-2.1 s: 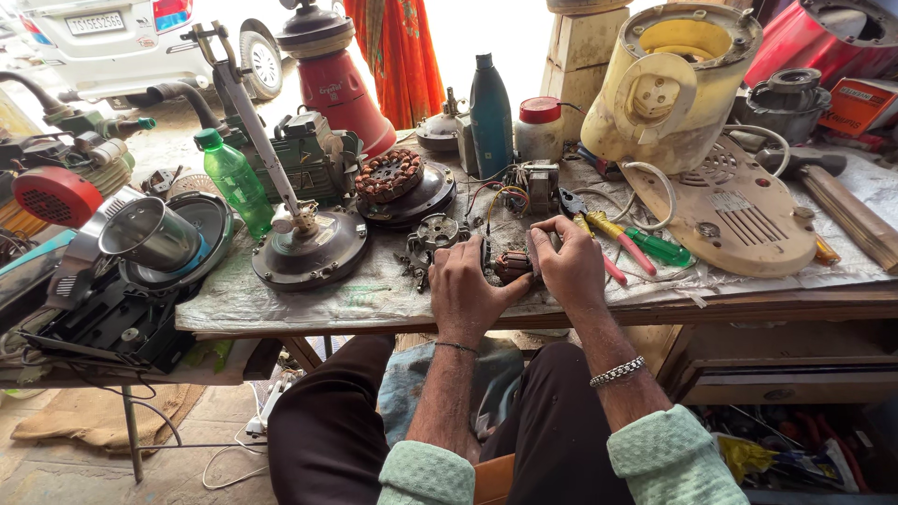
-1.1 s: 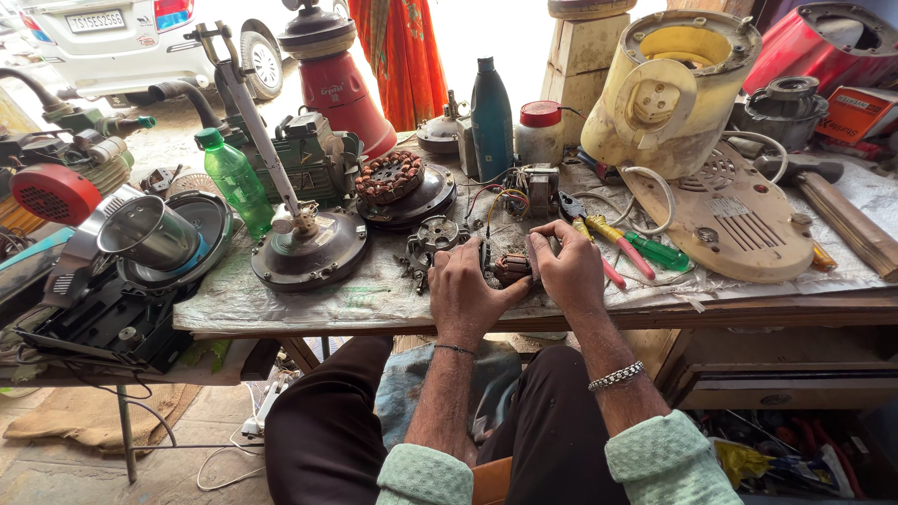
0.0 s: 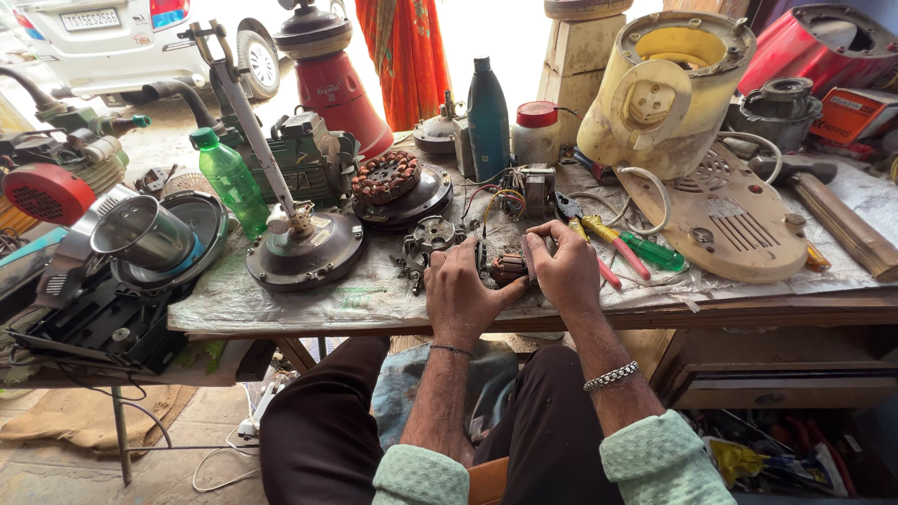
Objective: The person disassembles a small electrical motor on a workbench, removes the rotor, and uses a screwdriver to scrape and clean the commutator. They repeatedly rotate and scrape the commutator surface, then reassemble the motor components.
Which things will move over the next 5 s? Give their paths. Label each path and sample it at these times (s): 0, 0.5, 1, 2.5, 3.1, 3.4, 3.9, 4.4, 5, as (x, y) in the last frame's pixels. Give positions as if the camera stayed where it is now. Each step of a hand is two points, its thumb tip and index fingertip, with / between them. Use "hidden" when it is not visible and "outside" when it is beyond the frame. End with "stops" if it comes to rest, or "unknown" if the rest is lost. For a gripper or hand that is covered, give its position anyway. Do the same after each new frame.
right hand: (530, 234)/(533, 234) (529, 235)/(530, 236) (528, 235)/(531, 237) (532, 234)/(533, 235) (531, 234)/(533, 234) (530, 234)/(533, 235) (531, 233)/(532, 236) (504, 237)/(511, 235) (511, 246)/(516, 244)

